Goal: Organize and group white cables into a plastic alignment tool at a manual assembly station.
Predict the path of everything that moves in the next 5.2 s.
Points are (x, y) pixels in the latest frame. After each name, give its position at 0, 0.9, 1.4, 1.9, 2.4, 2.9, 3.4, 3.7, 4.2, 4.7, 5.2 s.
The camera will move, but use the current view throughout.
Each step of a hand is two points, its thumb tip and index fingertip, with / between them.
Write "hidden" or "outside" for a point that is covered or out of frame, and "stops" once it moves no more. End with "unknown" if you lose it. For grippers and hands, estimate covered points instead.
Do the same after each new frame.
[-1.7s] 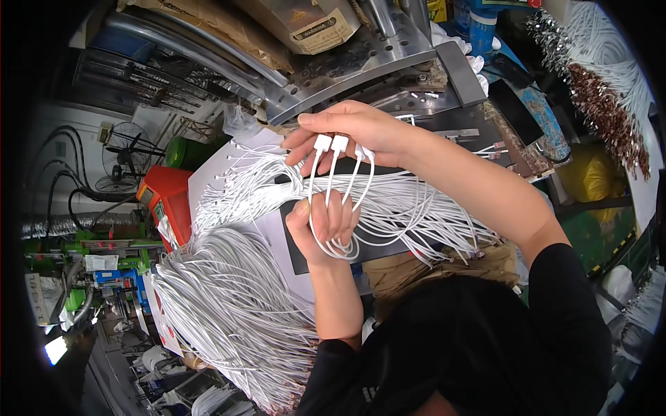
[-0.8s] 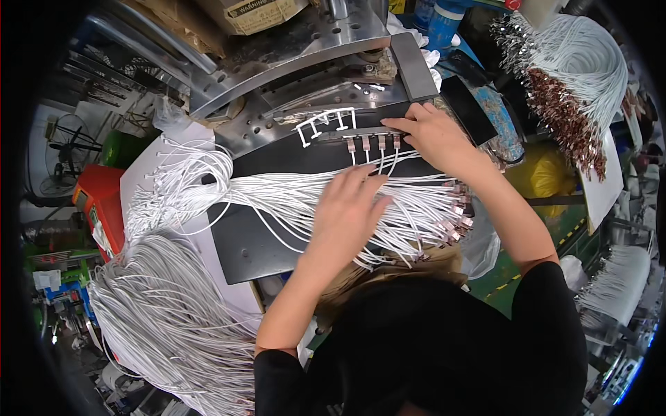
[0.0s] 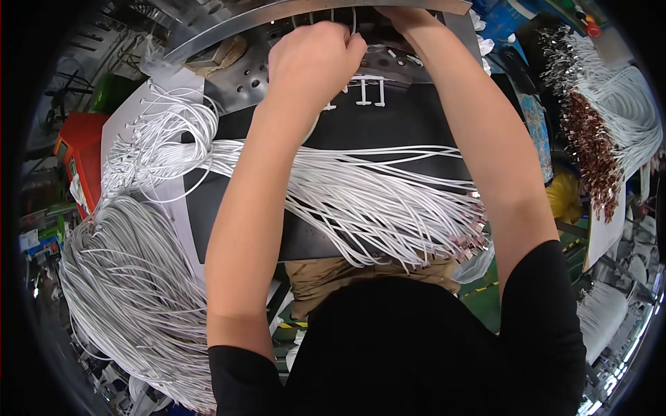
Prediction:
bunch of four white USB cables: (325, 36) (324, 78) (335, 83) (334, 88) stops
bunch of four white USB cables: hidden hidden hidden hidden hidden hidden hidden hidden hidden (383, 140) (356, 135)
white plastic runner frame: (359, 87) (359, 87) (359, 87) (359, 87) (359, 87) (359, 87) (359, 87) (359, 87) (552, 196) (519, 200) hidden
left hand: (350, 38)/(333, 53) (310, 43)/(304, 27) (307, 39)/(303, 10) (303, 279)/(319, 279) (271, 260)/(271, 251) (272, 258)/(274, 254) (289, 267)/(307, 272) (294, 275)/(310, 254) (286, 164)/(282, 140) (356, 154)/(348, 140) (301, 138)/(298, 133)
right hand: outside (333, 21)/(338, 7) (337, 31)/(345, 13) (536, 175)/(523, 177) (440, 249)/(444, 229) (437, 257)/(438, 233) (500, 225)/(494, 235) (389, 138)/(378, 117) (552, 196)/(541, 194) (502, 201)/(514, 180) (410, 159)/(398, 127)

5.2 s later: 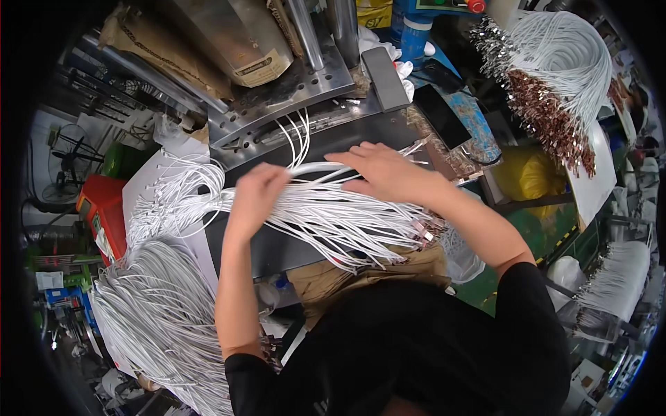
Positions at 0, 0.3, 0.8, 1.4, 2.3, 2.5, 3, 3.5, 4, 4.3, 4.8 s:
bunch of four white USB cables: (298, 144) (298, 144) (298, 144) (298, 144) (298, 144) (298, 144) (298, 144) (298, 144) (298, 144) (298, 144) (278, 118)
bunch of four white USB cables: (317, 167) (322, 171) (347, 170) (316, 188) (335, 180) (328, 186) (334, 185) (337, 181) (336, 182) (337, 181) (331, 188)
metal connector alignment bar: (302, 127) (302, 127) (302, 127) (296, 129) (329, 132) (340, 118) (344, 123) (345, 127) (347, 130) (347, 138) (343, 147)
left hand: (281, 178)/(280, 175) (285, 178)/(284, 177) (322, 187)/(324, 200) (324, 150)/(334, 151) (343, 147)/(349, 156) (335, 150)/(342, 158) (332, 148)/(340, 154) (341, 148)/(347, 157) (321, 150)/(327, 161) (325, 153)/(332, 165) (302, 115)/(288, 117)
right hand: (360, 175)/(344, 154) (378, 160)/(363, 144) (384, 151)/(373, 136) (325, 130)/(319, 117) (351, 136)/(346, 133) (357, 132)/(353, 128) (355, 141)/(357, 132) (356, 146)/(356, 136) (358, 144)/(360, 135) (359, 152)/(357, 140) (324, 98)/(323, 87)

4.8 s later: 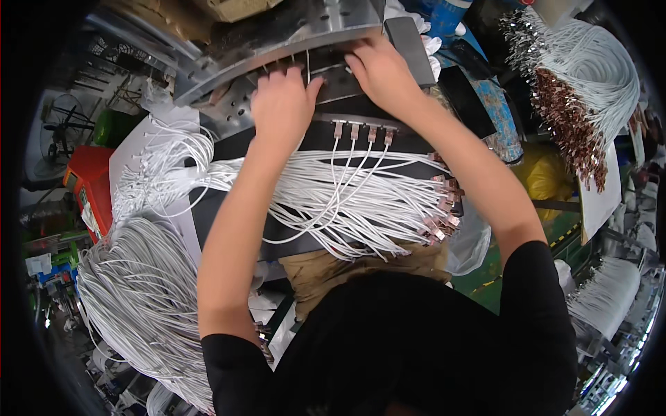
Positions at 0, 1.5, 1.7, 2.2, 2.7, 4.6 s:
bunch of four white USB cables: (289, 78) (164, 184) (173, 181) (204, 181) (215, 195) (149, 206)
white plastic runner frame: hidden (206, 154) (217, 155) (258, 159) (501, 168) hidden
left hand: (317, 78)/(300, 78) (169, 177)/(187, 212) (181, 179)/(203, 216) (205, 185)/(223, 221) (213, 180)/(228, 218) (192, 196)/(222, 220)
right hand: (347, 61)/(346, 49) (323, 90)/(325, 67) (272, 139)/(254, 112) (344, 151)/(336, 135) (520, 161)/(523, 151) (167, 144)/(158, 122)

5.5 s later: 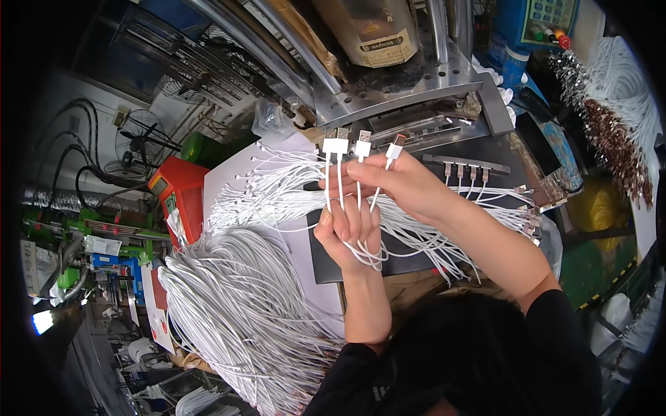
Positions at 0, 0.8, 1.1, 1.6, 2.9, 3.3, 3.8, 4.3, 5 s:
bunch of four white USB cables: (352, 192) (363, 196) (365, 198) (355, 193) hidden hidden hidden hidden hidden
bunch of four white USB cables: (466, 190) (466, 190) (466, 190) (466, 190) (466, 190) (440, 179) (401, 117) (416, 148) (417, 147)
metal connector alignment bar: (466, 162) (466, 162) (466, 162) (466, 162) (461, 161) (431, 144) hidden hidden hidden
left hand: (320, 213)/(339, 237) (333, 210)/(345, 238) (335, 210)/(347, 238) (319, 198)/(333, 227) (368, 190)/(365, 175) (455, 200)/(449, 201) (420, 115)/(412, 130) (394, 118)/(389, 103) (402, 175)/(400, 169)
right hand: (354, 168)/(332, 176) (354, 123)/(329, 134) (355, 127)/(331, 142) (362, 140)/(348, 149) (496, 166)/(487, 150) (463, 139)/(462, 134) (417, 85)/(414, 81) (405, 117)/(403, 100) (482, 130)/(478, 115)

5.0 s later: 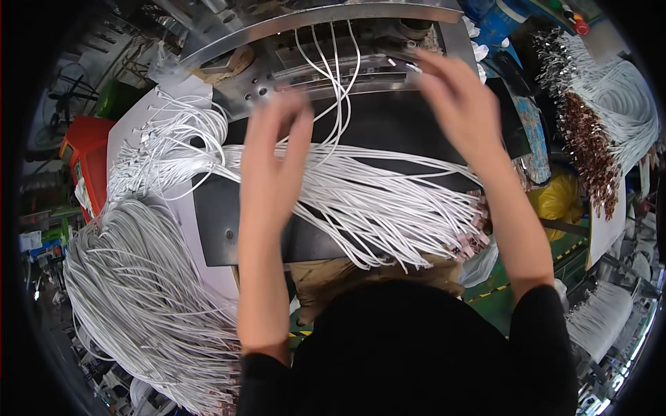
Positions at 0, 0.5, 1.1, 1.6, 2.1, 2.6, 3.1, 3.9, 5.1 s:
bunch of four white USB cables: hidden hidden hidden hidden hidden (305, 111) (360, 137) (354, 165) (374, 171)
metal connector alignment bar: (338, 73) (338, 73) (338, 73) (338, 73) (338, 73) (338, 73) (338, 73) (352, 96) (396, 107)
left hand: (307, 129)/(307, 119) (271, 268)/(276, 261) (276, 268)/(278, 264) (289, 266)/(303, 266) (426, 212)/(430, 179) (274, 132)/(270, 136) (347, 136)/(330, 148) (367, 115)/(378, 122) (391, 129)/(390, 143)
right hand: (443, 80)/(442, 59) (450, 265)/(447, 254) (441, 259)/(447, 233) (461, 256)/(456, 246) (368, 122)/(341, 104) (364, 121)/(358, 92) (431, 154)/(428, 149) (393, 113)/(385, 91) (401, 126)/(390, 117)

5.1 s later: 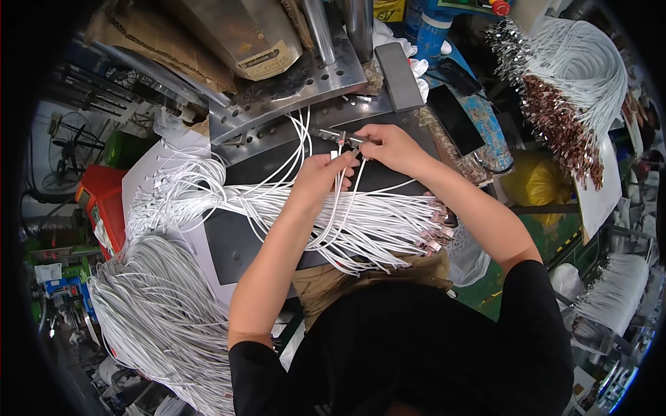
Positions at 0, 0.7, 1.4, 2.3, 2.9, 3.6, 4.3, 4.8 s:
bunch of four white USB cables: (302, 137) (302, 137) (302, 137) (302, 137) (303, 148) (296, 100) (230, 176) (230, 187)
bunch of four white USB cables: (342, 189) (348, 190) (351, 190) (348, 194) (350, 203) stops
metal connector alignment bar: (349, 137) (355, 134) (356, 136) (351, 148) (345, 156) stops
metal connector alignment bar: hidden hidden hidden hidden hidden (295, 68) (290, 102) (286, 111)
white plastic runner frame: hidden hidden hidden hidden hidden hidden (293, 110) (301, 141)
left hand: (351, 154)/(354, 166) (348, 158)/(354, 168) (343, 160)/(348, 170) (334, 163)/(332, 173) (313, 95)/(300, 87) (306, 102)/(306, 104) (202, 174)/(225, 210) (200, 189)/(215, 224)
right hand: (362, 150)/(354, 145) (367, 151)/(369, 143) (368, 156)/(367, 145) (366, 158)/(374, 150) (370, 132)/(377, 133) (310, 43)/(311, 35) (312, 80)/(316, 64) (263, 193)/(242, 162)

